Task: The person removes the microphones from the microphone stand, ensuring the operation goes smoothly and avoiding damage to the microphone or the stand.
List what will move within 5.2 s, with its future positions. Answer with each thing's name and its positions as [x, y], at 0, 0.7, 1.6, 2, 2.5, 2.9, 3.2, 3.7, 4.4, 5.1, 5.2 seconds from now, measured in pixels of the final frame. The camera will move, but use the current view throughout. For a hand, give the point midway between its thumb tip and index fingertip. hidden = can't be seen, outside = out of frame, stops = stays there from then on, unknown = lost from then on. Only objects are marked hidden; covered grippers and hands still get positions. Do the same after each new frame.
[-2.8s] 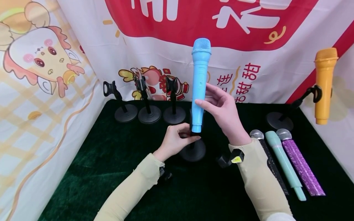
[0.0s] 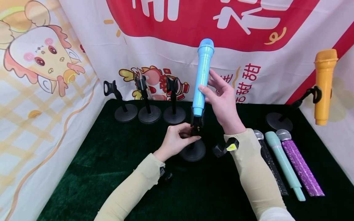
light blue microphone: [202, 78] [206, 73] [224, 65] [227, 71] [233, 78] [237, 86] [239, 90] [241, 99] [246, 109] [248, 114] [248, 115]
right hand: [202, 77] [206, 73] [218, 70] [221, 76] [225, 83] [230, 90] [232, 96] [235, 103] [242, 112] [245, 118] [246, 118]

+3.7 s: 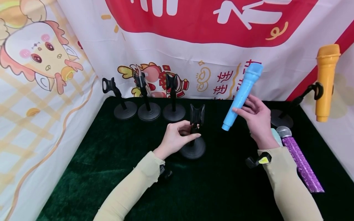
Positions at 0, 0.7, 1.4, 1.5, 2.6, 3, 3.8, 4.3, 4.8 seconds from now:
light blue microphone: [241, 96] [246, 106] [248, 112] [248, 112] [255, 125] [257, 131] [256, 149] [257, 157] [253, 159]
right hand: [236, 100] [242, 110] [245, 115] [246, 115] [253, 126] [255, 132] [254, 147] [254, 154] [249, 156]

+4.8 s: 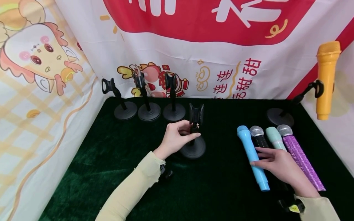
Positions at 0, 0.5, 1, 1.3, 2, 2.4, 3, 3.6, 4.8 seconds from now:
light blue microphone: [253, 158] [252, 159] [251, 159] [246, 142] stops
right hand: [250, 155] [248, 157] [247, 157] [249, 154] [230, 135] [215, 127] [202, 121] [194, 118] [192, 120]

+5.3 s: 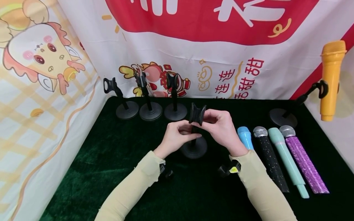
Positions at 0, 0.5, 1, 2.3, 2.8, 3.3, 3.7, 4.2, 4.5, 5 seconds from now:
black desktop microphone stand: [196, 131] [196, 131] [195, 131] [196, 132] [196, 132] [196, 132] [198, 125] [202, 108] [201, 99] [201, 99]
left hand: [195, 130] [195, 129] [194, 129] [194, 131] [195, 131] [195, 130] [198, 124] [202, 107] [201, 98] [200, 96]
right hand: [192, 120] [192, 121] [192, 121] [193, 123] [232, 113] [259, 115] [278, 112] [291, 106] [295, 99] [294, 99]

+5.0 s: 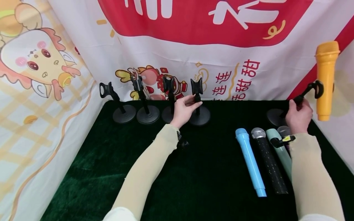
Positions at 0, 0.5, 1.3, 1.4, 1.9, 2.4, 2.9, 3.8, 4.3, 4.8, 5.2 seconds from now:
yellow microphone: [326, 80] [326, 81] [332, 71] [328, 68] [307, 68] [276, 78] [235, 95] [188, 112] [185, 110] stops
black desktop microphone stand: [296, 102] [296, 102] [298, 96] [295, 95] [275, 98] [252, 108] [219, 121] [192, 136] stops
left hand: [197, 99] [199, 98] [191, 106] [191, 106] [190, 110] [194, 118] [192, 125] [184, 133] [182, 132] [183, 128] [183, 126]
right hand: [291, 99] [291, 99] [294, 90] [291, 90] [273, 92] [253, 106] [217, 117] [183, 125] [184, 123] [199, 104] [193, 101]

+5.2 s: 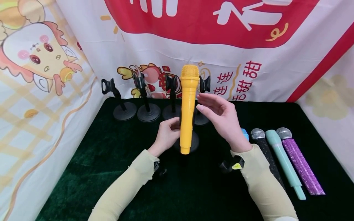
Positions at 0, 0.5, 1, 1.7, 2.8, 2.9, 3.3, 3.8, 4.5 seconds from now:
yellow microphone: [188, 109] [188, 109] [188, 108] [190, 106] [191, 106] [191, 106] [191, 105] [191, 103] [191, 97]
black desktop microphone stand: [192, 134] [193, 134] [193, 134] [193, 134] [184, 136] stops
right hand: [196, 100] [183, 101] [183, 99] [187, 96] [186, 95] [185, 96] [186, 99] [185, 96] [187, 89]

